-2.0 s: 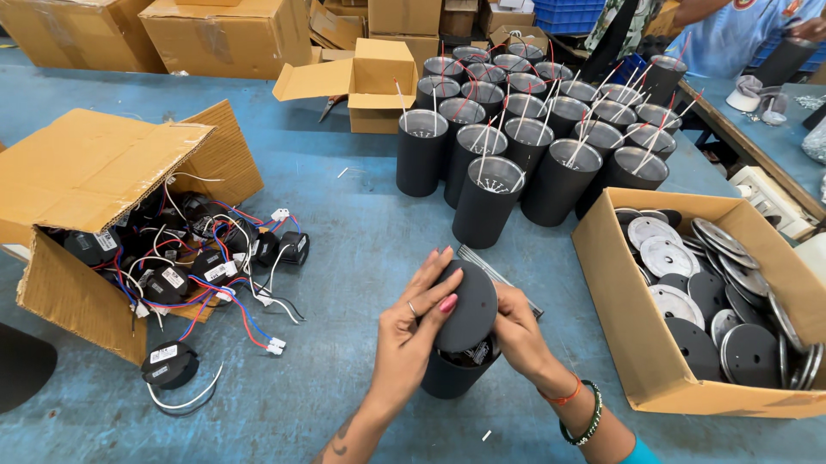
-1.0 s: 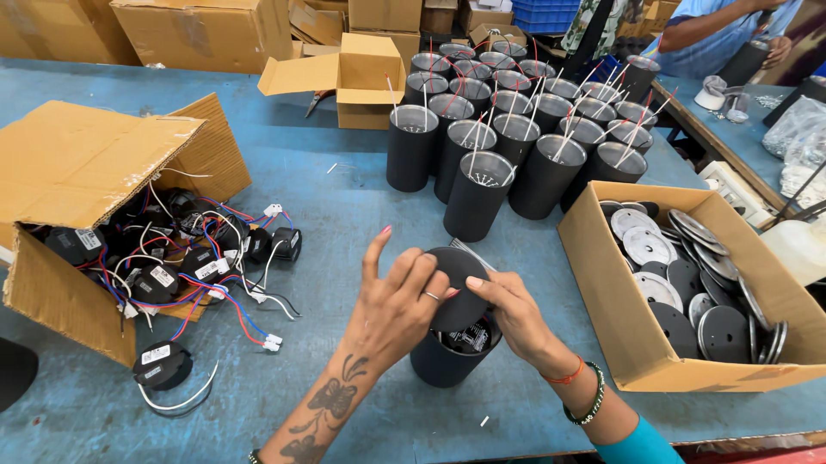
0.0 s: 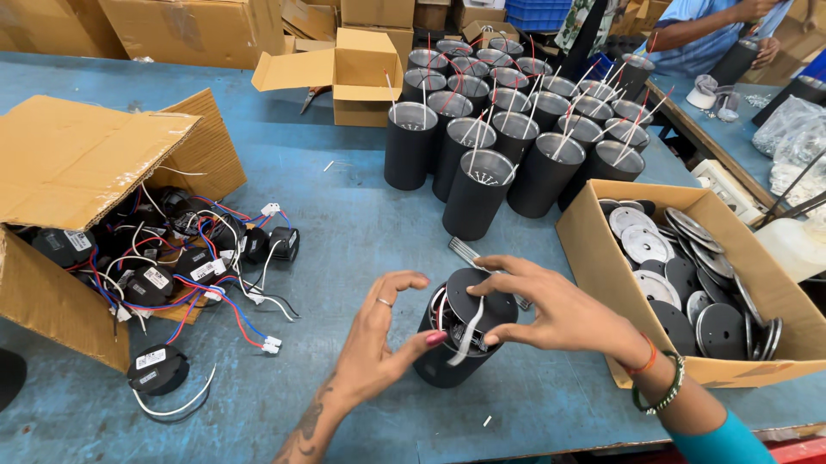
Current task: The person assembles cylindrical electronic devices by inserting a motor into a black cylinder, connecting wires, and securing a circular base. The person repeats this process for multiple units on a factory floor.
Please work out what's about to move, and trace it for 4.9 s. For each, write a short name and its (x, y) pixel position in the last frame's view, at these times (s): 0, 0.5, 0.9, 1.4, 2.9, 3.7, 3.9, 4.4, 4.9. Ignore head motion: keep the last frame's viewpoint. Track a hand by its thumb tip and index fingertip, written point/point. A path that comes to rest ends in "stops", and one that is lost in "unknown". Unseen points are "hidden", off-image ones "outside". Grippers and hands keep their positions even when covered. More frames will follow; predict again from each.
black round cover plate: (480, 299) (476, 312) (462, 316) (439, 321) (457, 318) (466, 309) (459, 313) (463, 317) (466, 317)
black cylinder housing: (452, 348) (454, 347) (444, 345) (417, 358) (426, 344) (448, 348) (454, 349) stops
left hand: (444, 338)/(423, 286) (469, 363)/(437, 296) (460, 359)/(415, 290) (388, 319)/(406, 298) (419, 358)/(406, 299) (463, 386)/(422, 296) (469, 386)/(426, 291) (470, 389)/(430, 293) (470, 389)/(434, 294)
right hand: (487, 342)/(474, 292) (482, 353)/(448, 282) (475, 362)/(425, 294) (465, 370)/(408, 307) (489, 354)/(429, 300) (504, 348)/(432, 295) (498, 345)/(426, 294) (494, 348)/(433, 289) (479, 351)/(443, 280)

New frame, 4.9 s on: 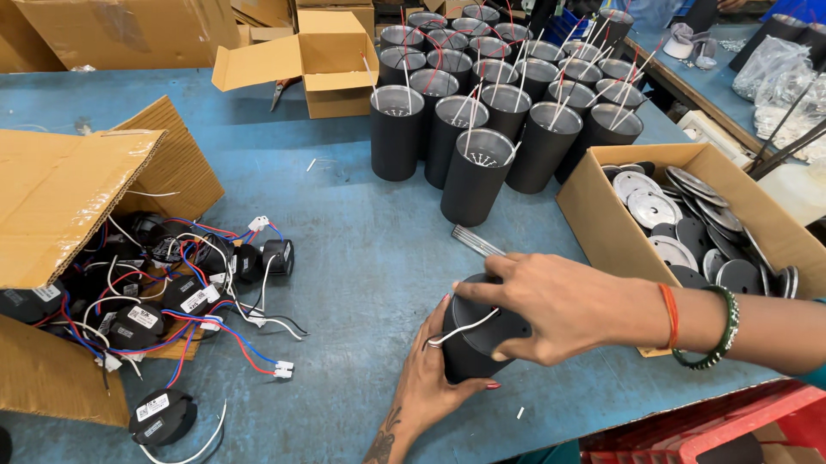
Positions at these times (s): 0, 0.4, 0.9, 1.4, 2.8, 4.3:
left hand: (497, 389)/(447, 296) (498, 388)/(446, 294) (494, 388)/(443, 293) (496, 389)/(444, 295) (446, 350)/(441, 295) (493, 281)/(493, 277)
right hand: (509, 356)/(459, 284) (526, 361)/(450, 296) (489, 352)/(490, 283) (498, 346)/(495, 286) (528, 336)/(514, 282) (490, 365)/(509, 345)

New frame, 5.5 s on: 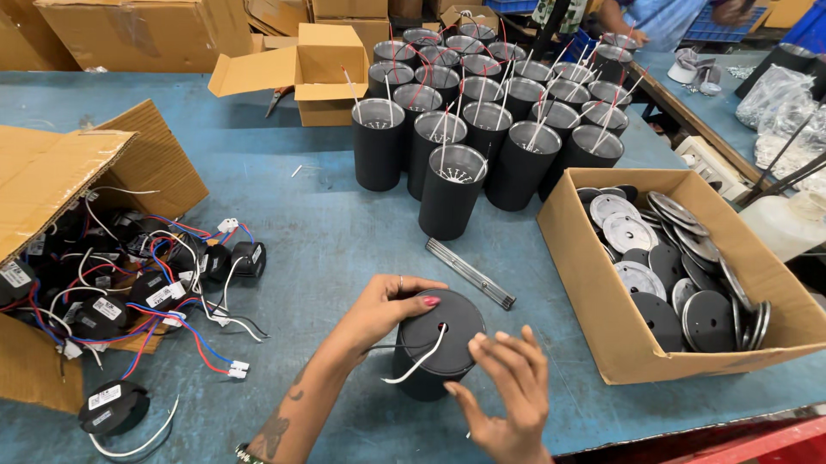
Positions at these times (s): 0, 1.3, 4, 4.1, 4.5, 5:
black cylinder housing: (430, 361) (423, 364) outside outside hidden hidden
left hand: (435, 299)/(445, 293) (416, 304)/(427, 298) unknown
right hand: (454, 380)/(473, 345) (439, 412)/(467, 368) outside outside (786, 438)/outside (435, 221)/(437, 186)

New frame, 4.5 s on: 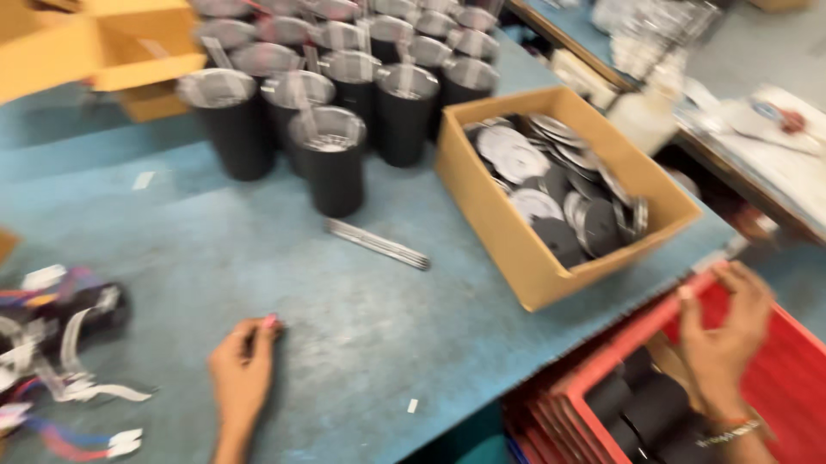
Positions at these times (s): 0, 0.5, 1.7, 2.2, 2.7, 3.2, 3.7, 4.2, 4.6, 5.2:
black cylinder housing: (332, 161) (332, 161) (372, 312) (345, 332) stops
round black motor with wires: (101, 309) (101, 309) (101, 309) (169, 348) (191, 438) (189, 442) (186, 446) (184, 449) (177, 451) (164, 453)
left hand: (269, 322)/(273, 327) (253, 316)/(264, 327) (167, 319)/(146, 307) (176, 396)/(181, 380) outside (222, 396)/(191, 351) (221, 400)/(221, 344) (284, 334)/(276, 312) (203, 352)/(226, 324) (259, 351)/(259, 324)
right hand: (678, 295)/(707, 285) (320, 187)/(309, 147) (410, 341)/(399, 326) (414, 291)/(426, 254) (396, 301)/(394, 266) (391, 300)/(375, 291) (412, 298)/(408, 275) (446, 311)/(458, 294) (289, 310)/(274, 297) (268, 315)/(241, 306)

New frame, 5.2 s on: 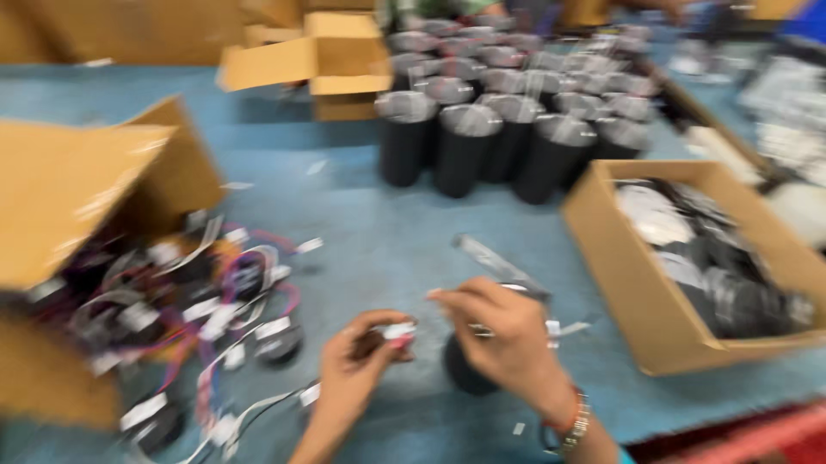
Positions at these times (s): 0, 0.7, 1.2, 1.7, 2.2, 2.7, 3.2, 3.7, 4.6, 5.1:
round black motor with wires: (310, 400) hidden hidden hidden (326, 406) (336, 406) (339, 413) (314, 412) (327, 414) (333, 415)
left hand: (398, 338)/(401, 315) (363, 319)/(369, 301) (399, 339)/(410, 320) (417, 341)/(428, 325) (423, 339)/(428, 330) (433, 340)/(440, 345) (440, 350)/(445, 348) (397, 324)/(407, 321) (434, 348)/(440, 349) (443, 355)/(448, 357)
right hand: (447, 308)/(433, 293) (458, 318)/(450, 309) (471, 329)/(456, 311) (467, 337)/(446, 321) (469, 337)/(451, 322) (462, 338)/(450, 327) (458, 344)/(448, 335) (566, 328)/(586, 309) (474, 352)/(471, 337) (471, 358)/(469, 347)

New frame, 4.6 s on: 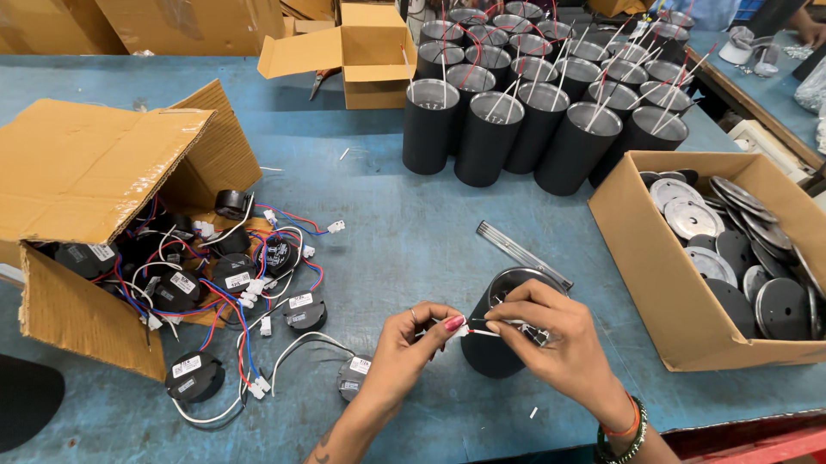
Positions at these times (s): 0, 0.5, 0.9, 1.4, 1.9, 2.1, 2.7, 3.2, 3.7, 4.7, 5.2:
round black motor with wires: (355, 379) (360, 380) (364, 378) (367, 395) (391, 371) (447, 391) (665, 403) (566, 323) (525, 304) (519, 306) (530, 314)
left hand: (456, 324)/(462, 326) (465, 331)/(470, 334) (467, 329)/(470, 337) (398, 334)/(412, 316) (400, 391)/(410, 330) (435, 401)/(440, 314) (532, 318)/(529, 269) (526, 247)/(529, 253) (494, 261)/(518, 221) (541, 257)/(536, 227) (543, 285)/(536, 249)
right hand: (494, 328)/(492, 313) (492, 333)/(490, 322) (485, 333)/(482, 325) (547, 320)/(543, 306) (529, 393)/(531, 377) (471, 432)/(490, 365) (673, 454)/(649, 354) (548, 357)/(573, 287) (506, 331)/(523, 278) (651, 375)/(643, 363) (585, 268)/(550, 239)

